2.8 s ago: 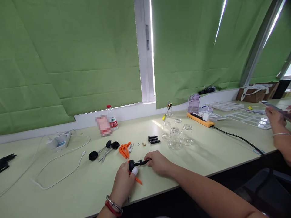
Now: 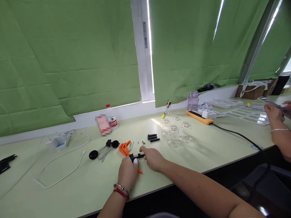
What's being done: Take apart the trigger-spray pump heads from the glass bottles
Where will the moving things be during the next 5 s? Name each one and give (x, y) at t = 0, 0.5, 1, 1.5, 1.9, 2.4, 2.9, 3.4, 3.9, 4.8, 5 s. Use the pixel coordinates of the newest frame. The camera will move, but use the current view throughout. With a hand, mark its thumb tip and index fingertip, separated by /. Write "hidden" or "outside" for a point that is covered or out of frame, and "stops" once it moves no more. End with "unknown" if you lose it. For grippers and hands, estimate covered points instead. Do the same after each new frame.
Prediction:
black nozzle barrel: (141, 156) (142, 156) (148, 157) (152, 151) (154, 141) stops
orange trigger lever: (139, 171) (139, 171) (137, 175) (137, 178) stops
left hand: (135, 158)/(133, 160) (134, 159)/(133, 161) (133, 164)/(129, 156) (134, 166)/(130, 156) stops
right hand: (147, 157)/(142, 153) (147, 157)/(143, 154) (150, 158)/(150, 156) (155, 152)/(156, 151) (160, 141)/(158, 141) (162, 137)/(160, 139) (163, 136)/(161, 139) (163, 137)/(162, 139) (162, 139)/(160, 142) (165, 145)/(156, 145) (164, 144)/(158, 144)

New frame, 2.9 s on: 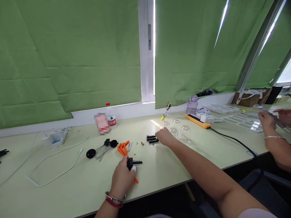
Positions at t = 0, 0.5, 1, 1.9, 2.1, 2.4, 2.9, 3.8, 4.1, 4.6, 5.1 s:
left hand: (133, 166)/(129, 157) (133, 166)/(129, 156) (133, 166)/(129, 156) (133, 167)/(130, 157) (133, 167)/(129, 157) (133, 167)/(130, 157) (133, 167)/(130, 157) (133, 167)/(130, 157) (133, 166)/(130, 157) (132, 164)/(129, 163) (135, 168)/(132, 168)
right hand: (163, 138)/(160, 140) (162, 138)/(161, 141) (161, 140)/(159, 143) (164, 147)/(155, 146) (163, 145)/(157, 145) (156, 144)/(154, 144) (155, 144)/(154, 145) (142, 155)/(138, 155) (145, 152)/(139, 148) (139, 160)/(141, 166) (137, 162)/(139, 166)

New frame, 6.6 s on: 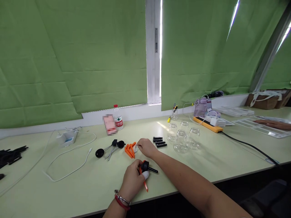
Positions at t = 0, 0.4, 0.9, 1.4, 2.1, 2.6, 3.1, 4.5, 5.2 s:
black pump head with dip tube: (145, 166) (142, 164) (141, 159) (148, 145) (145, 149) (115, 139) (112, 142) stops
orange trigger lever: (145, 184) (144, 181) (142, 176) (121, 159) (132, 147) stops
left hand: (146, 172)/(145, 168) (144, 170)/(142, 166) (143, 165)/(139, 164) (122, 153)/(121, 155) (136, 149)/(133, 151) (118, 142)/(116, 140) (109, 149)/(105, 150) (136, 160)/(136, 162) (131, 159)/(133, 158)
right hand: (139, 146)/(136, 148) (141, 149)/(138, 151) (143, 157)/(142, 156) (150, 143)/(150, 144) (147, 147)/(147, 147) (146, 149)/(144, 148) (145, 153)/(143, 153) (141, 166)/(144, 167) (141, 167)/(145, 168)

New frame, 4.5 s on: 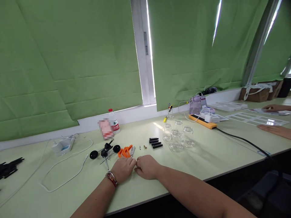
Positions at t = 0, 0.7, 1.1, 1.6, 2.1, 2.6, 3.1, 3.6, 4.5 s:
black pump head with dip tube: (116, 148) (116, 148) (116, 148) (116, 148) (117, 150) (116, 144) (123, 147) (124, 156) (126, 167)
left hand: (132, 163)/(133, 165) (127, 162)/(130, 162) (110, 153)/(111, 154) (112, 155)/(112, 157) (111, 154)/(113, 157) (111, 150)/(113, 150) (132, 151)/(132, 149) (127, 164)/(129, 147) (133, 169)/(132, 165)
right hand: (137, 169)/(140, 170) (137, 170)/(141, 171) (137, 170)/(141, 171) (136, 170)/(141, 171) (136, 170)/(141, 171) (137, 170)/(142, 171) (137, 157)/(136, 158) (141, 149)/(142, 157) (148, 150)/(145, 148)

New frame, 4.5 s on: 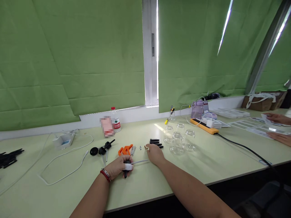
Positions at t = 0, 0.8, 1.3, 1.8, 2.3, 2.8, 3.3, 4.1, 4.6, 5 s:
left hand: (133, 168)/(133, 164) (133, 165)/(131, 163) (133, 162)/(132, 162) stops
right hand: (148, 150)/(145, 148) (149, 150)/(149, 151) (148, 157)/(148, 154) (147, 157)/(147, 155) (147, 157)/(148, 156) (146, 154)/(148, 158) (145, 153)/(148, 157) (147, 156)/(147, 155) (147, 156)/(148, 156) (146, 154)/(149, 157)

